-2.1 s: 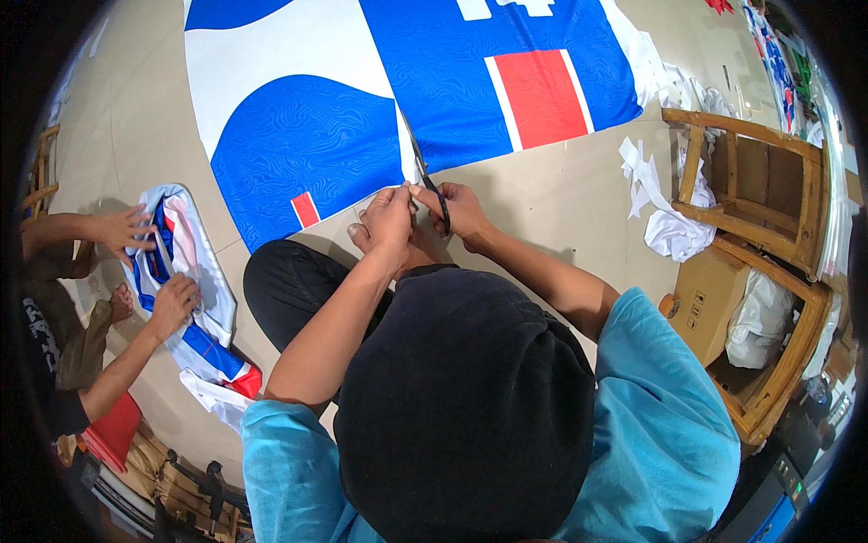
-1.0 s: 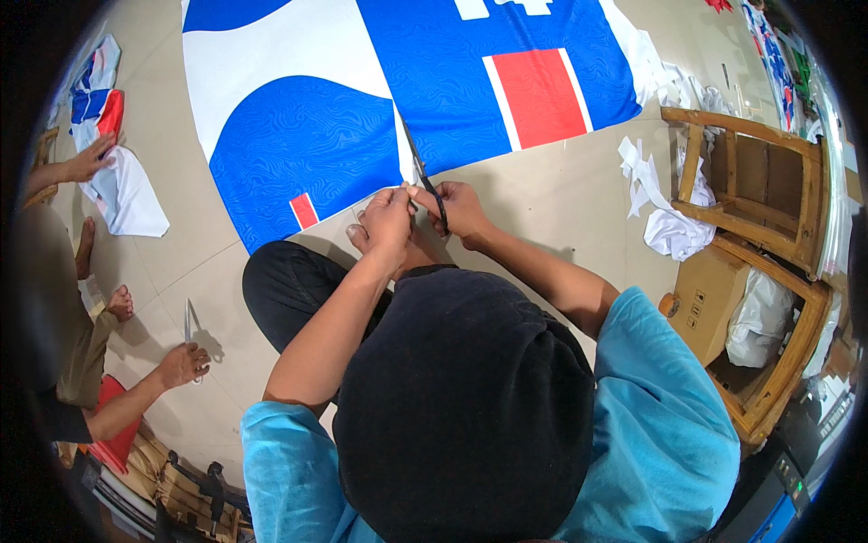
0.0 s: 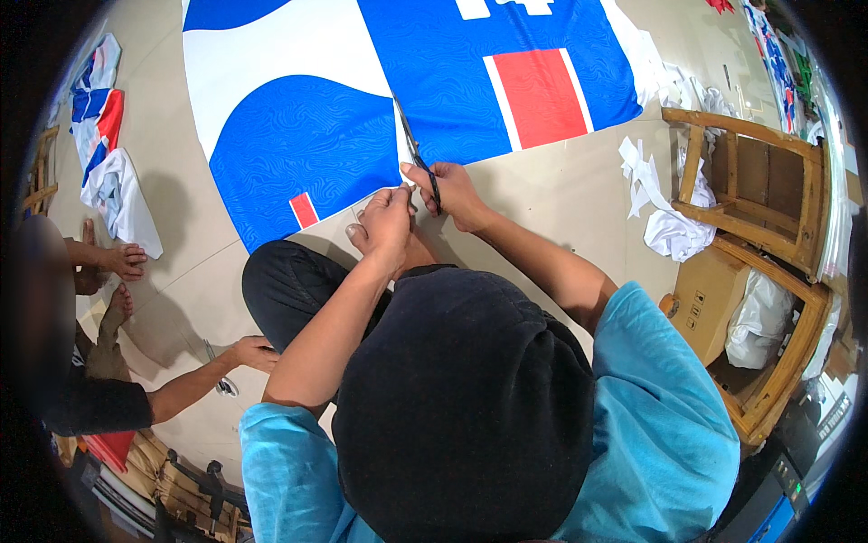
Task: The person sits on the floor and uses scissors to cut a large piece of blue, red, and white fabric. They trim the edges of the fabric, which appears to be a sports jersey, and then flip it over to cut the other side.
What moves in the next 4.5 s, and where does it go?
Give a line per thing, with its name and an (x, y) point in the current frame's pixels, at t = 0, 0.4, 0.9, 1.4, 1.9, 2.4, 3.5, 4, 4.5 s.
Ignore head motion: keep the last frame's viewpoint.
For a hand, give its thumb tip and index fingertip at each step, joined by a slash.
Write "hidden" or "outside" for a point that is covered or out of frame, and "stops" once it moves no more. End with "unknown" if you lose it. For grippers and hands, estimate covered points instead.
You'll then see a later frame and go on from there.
black-handled scissors: (416, 153) (417, 154) (417, 155) (417, 152) (411, 137) (409, 134) (407, 120) (405, 117) (398, 105)
right hand: (405, 167)/(423, 189) (405, 169)/(424, 188) (404, 172)/(425, 186) (404, 168)/(425, 185) (396, 150)/(420, 171) (395, 152)/(418, 168) (390, 132)/(413, 152) (389, 132)/(413, 148) (383, 115)/(405, 135)

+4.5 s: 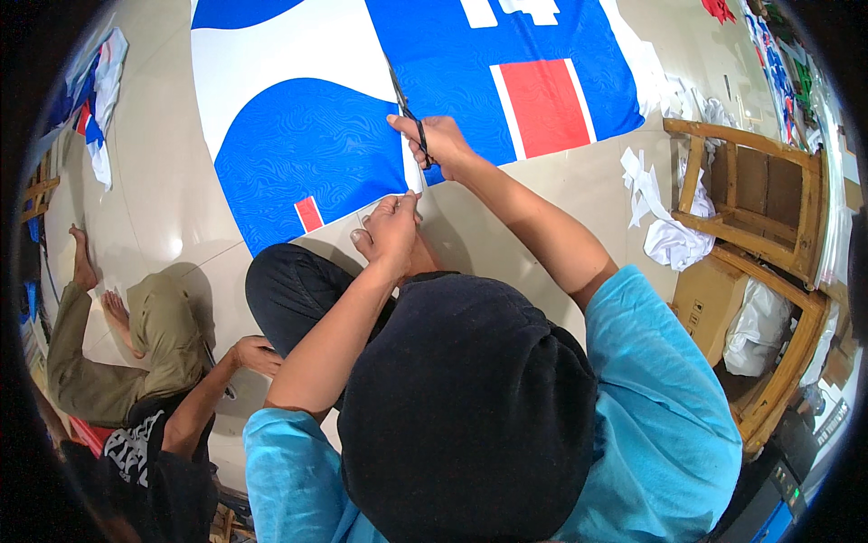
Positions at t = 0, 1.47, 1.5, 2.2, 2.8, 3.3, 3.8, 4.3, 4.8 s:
black-handled scissors: (406, 111) (402, 103) (402, 101) (399, 86) (394, 73) (394, 73) (390, 61) (387, 52) (387, 49)
right hand: (391, 121)/(412, 142) (384, 114)/(408, 133) (384, 113)/(408, 133) (380, 97)/(399, 112) (377, 83)/(397, 100) (376, 82)/(396, 100) (372, 72)/(391, 86) (369, 61)/(391, 75) (368, 60)/(388, 72)

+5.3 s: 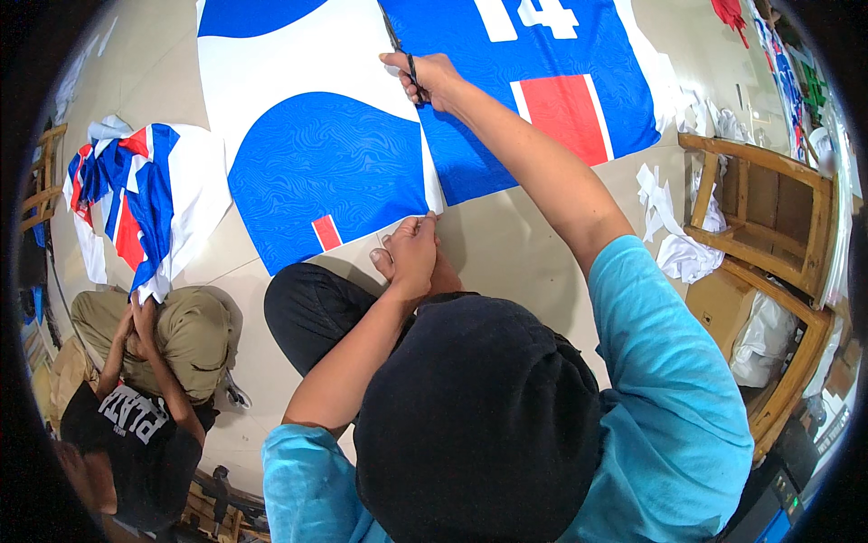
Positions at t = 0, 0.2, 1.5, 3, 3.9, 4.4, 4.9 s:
black-handled scissors: (400, 50) (399, 49) (397, 38) (397, 33) (399, 32) (469, 154) (512, 169)
blue, white and red number 14 jersey fabric: (419, 106) (419, 105) (417, 109) (417, 108) (418, 109) (390, 51) (427, 69)
left hand: (431, 214)/(438, 227) (431, 214)/(439, 227) (431, 213)/(437, 219) (432, 213)/(438, 226) (428, 212)/(437, 224) (268, 152)/(249, 144) (381, 186)/(366, 178)
right hand: (381, 60)/(401, 75) (380, 62)/(399, 74) (374, 45)/(394, 57) (370, 41)/(389, 48) (368, 30)/(386, 40) (473, 178)/(496, 167) (412, 248)/(408, 240)

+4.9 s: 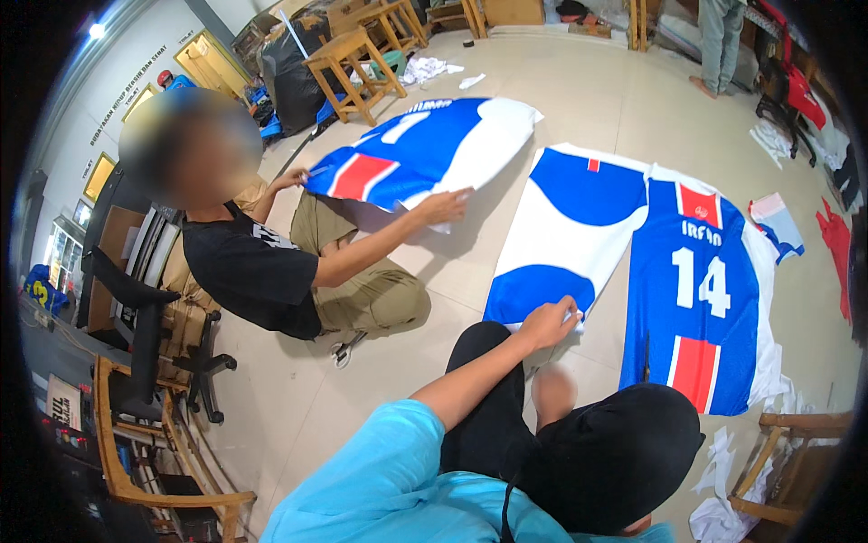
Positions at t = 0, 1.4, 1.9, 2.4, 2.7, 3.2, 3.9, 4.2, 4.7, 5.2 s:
black-handled scissors: (647, 367) (696, 363) (672, 345) (604, 365) (596, 360) (717, 306) (737, 300) (722, 311) (627, 375) (625, 397)
blue, white and red number 14 jersey fabric: (637, 265) (651, 301) (646, 309) (645, 310) (643, 314) (641, 316) (633, 315) (637, 308) stops
left hand: (577, 315)/(571, 307) (580, 365)/(544, 360) (600, 342)/(603, 300) (593, 332)/(597, 295) (586, 340)/(586, 296) (618, 260)/(625, 240) (619, 247)/(621, 221) (619, 291)/(621, 260) (610, 322)/(609, 285) (607, 315)/(604, 279)
right hand: (553, 381)/(554, 374) (687, 380)/(702, 385) (660, 362)/(673, 369) (593, 382)/(601, 389) (585, 383)/(590, 390) (702, 317)/(718, 326) (721, 310)/(743, 318) (703, 321)/(722, 330) (613, 384)/(621, 398) (611, 400)/(620, 412)

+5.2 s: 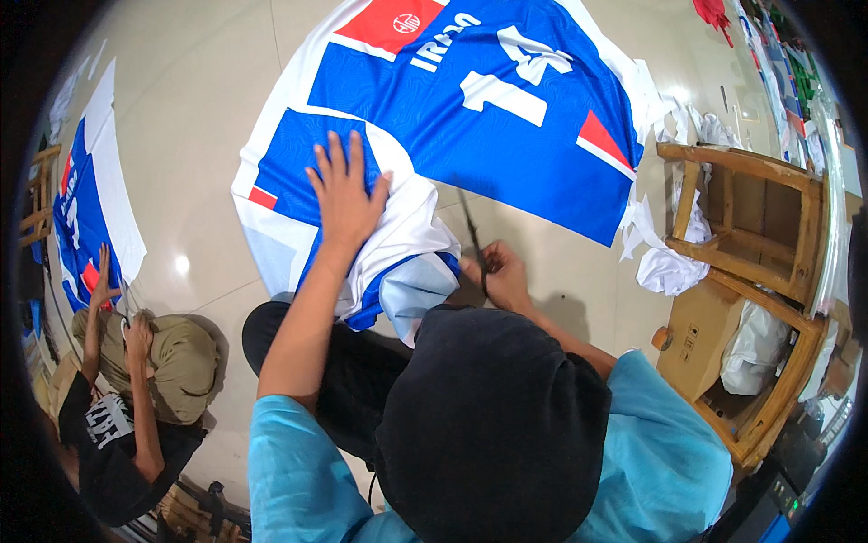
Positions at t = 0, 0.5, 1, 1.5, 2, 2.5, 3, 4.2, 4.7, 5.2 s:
black-handled scissors: (476, 244) (500, 180) (508, 193) (502, 173) (469, 219) (467, 243) (464, 238) (426, 230) stops
left hand: (385, 174)/(350, 136) (327, 155)/(283, 134) (314, 164)/(271, 145) (315, 171)/(269, 156) (407, 208)/(403, 188) (411, 215)/(432, 189) (429, 226)/(427, 217) (407, 228)/(401, 223) stops
right hand: (462, 261)/(481, 261) (495, 206)/(525, 201) (498, 221)/(527, 220) (493, 202)/(519, 204) (461, 237)/(476, 245) (461, 260)/(474, 270) (458, 258)/(470, 268) (418, 246)/(432, 264) stops

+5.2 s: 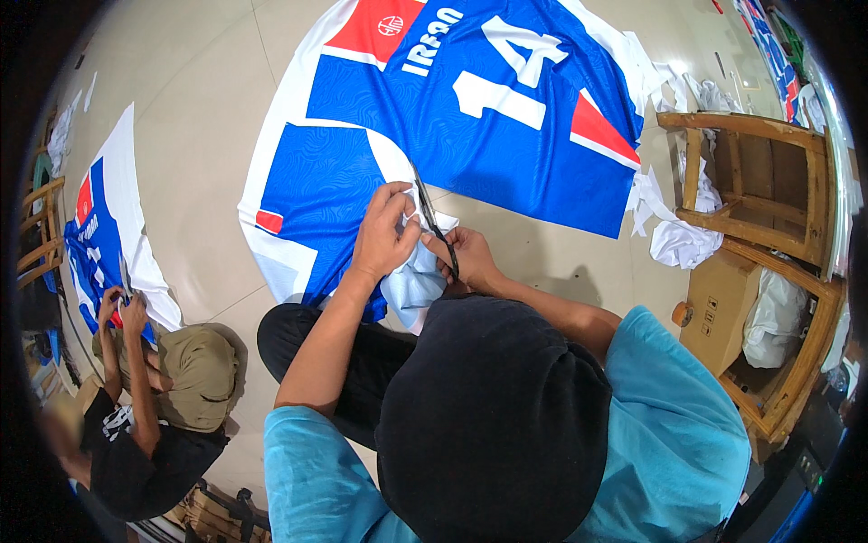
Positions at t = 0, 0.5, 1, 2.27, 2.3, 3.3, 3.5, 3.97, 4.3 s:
black-handled scissors: (433, 221) (438, 221) (437, 208) hidden hidden (439, 192) stops
left hand: (413, 219)/(407, 215) (412, 217)/(406, 213) (415, 217)/(406, 216) (419, 221)/(408, 222) (419, 221)/(409, 222) (379, 191)/(303, 172) unknown

